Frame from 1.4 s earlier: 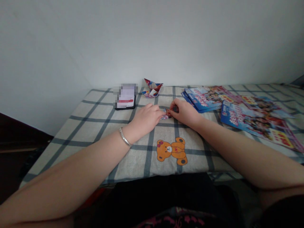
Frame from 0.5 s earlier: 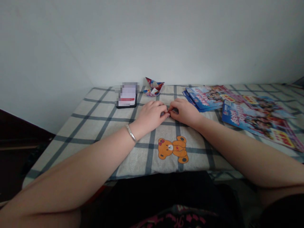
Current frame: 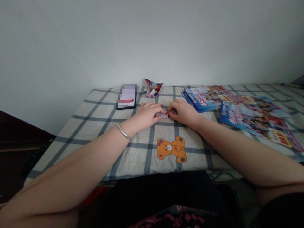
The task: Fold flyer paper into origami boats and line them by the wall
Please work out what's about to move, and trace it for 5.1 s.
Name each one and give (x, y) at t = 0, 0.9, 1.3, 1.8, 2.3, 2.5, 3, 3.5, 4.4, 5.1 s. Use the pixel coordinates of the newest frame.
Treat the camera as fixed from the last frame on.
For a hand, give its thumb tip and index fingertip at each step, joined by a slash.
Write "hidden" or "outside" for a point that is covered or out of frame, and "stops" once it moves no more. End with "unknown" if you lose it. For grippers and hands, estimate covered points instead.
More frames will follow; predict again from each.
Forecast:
right hand: (170, 113)/(169, 113) (169, 113)/(169, 113) (166, 115)/(168, 112) (169, 114)/(169, 113) (176, 113)/(174, 111) (179, 112)/(177, 110) (172, 115)/(169, 114) (173, 112)/(171, 111) (169, 112)/(169, 114) (170, 112)/(169, 114)

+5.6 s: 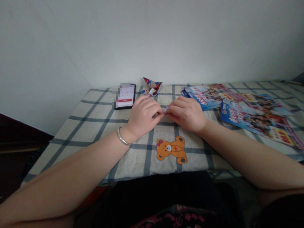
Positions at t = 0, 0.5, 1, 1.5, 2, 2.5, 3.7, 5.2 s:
left hand: (162, 112)/(160, 116) (165, 114)/(162, 111) (165, 114)/(159, 117) (163, 113)/(160, 118) (164, 113)/(161, 113) (163, 114)/(158, 119) (163, 113)/(163, 113) (157, 107)/(159, 105)

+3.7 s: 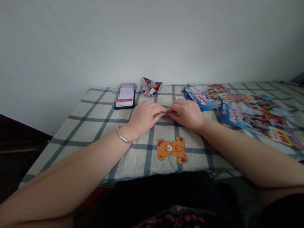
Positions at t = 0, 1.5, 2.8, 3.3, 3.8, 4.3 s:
left hand: (163, 113)/(164, 113) (158, 107)/(159, 105) (161, 109)/(161, 108) (161, 109)/(162, 106) (163, 111)/(165, 103) (161, 111)/(165, 102)

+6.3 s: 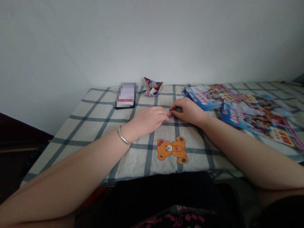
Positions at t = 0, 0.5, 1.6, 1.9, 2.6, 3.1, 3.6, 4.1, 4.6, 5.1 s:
small folded flyer paper: (169, 115) (168, 114) (163, 114) (164, 113) (166, 112) (166, 109) (166, 110) (168, 110) (167, 111) (165, 112)
left hand: (163, 120)/(170, 120) (165, 121)/(166, 121) (164, 115)/(163, 108) (164, 115)/(169, 107) (165, 112)/(163, 115) (162, 111)/(162, 112) (164, 112)/(164, 111) (163, 110)/(163, 112) (165, 111)/(164, 111) (161, 107)/(161, 110)
right hand: (171, 112)/(170, 113) (170, 113)/(168, 112) (166, 118)/(163, 109) (165, 119)/(165, 115) (164, 115)/(169, 117) (167, 112)/(168, 114) (167, 111)/(168, 113) (167, 111)/(167, 111) (167, 111)/(168, 112) (170, 110)/(171, 113)

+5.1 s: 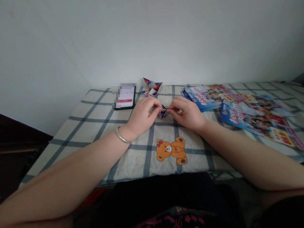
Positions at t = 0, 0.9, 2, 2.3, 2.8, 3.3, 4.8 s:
left hand: (160, 107)/(160, 110) (156, 111)/(159, 110) (157, 111)/(156, 114) (159, 112)/(158, 114) (160, 113)/(161, 111) (162, 116)/(163, 115) (161, 111)/(154, 116)
right hand: (169, 110)/(171, 113) (169, 113)/(164, 113) (176, 109)/(174, 114) (178, 109)/(174, 113) (169, 116)/(169, 113) (172, 113)/(171, 113) (169, 111)/(174, 112)

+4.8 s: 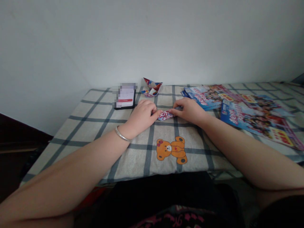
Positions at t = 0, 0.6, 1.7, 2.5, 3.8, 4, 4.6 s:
small folded flyer paper: (165, 115) (164, 115) (163, 116) (164, 117) (164, 108) stops
left hand: (161, 111)/(153, 116) (164, 116)/(161, 114) (165, 118)/(159, 118) (163, 116)/(160, 118) (152, 102)/(152, 109) (153, 102)/(152, 110) (161, 116)/(161, 111)
right hand: (168, 110)/(173, 112) (166, 113)/(166, 110) (166, 116)/(169, 116) (166, 116)/(172, 119) (173, 103)/(181, 112) (173, 105)/(177, 112) (172, 108)/(168, 106)

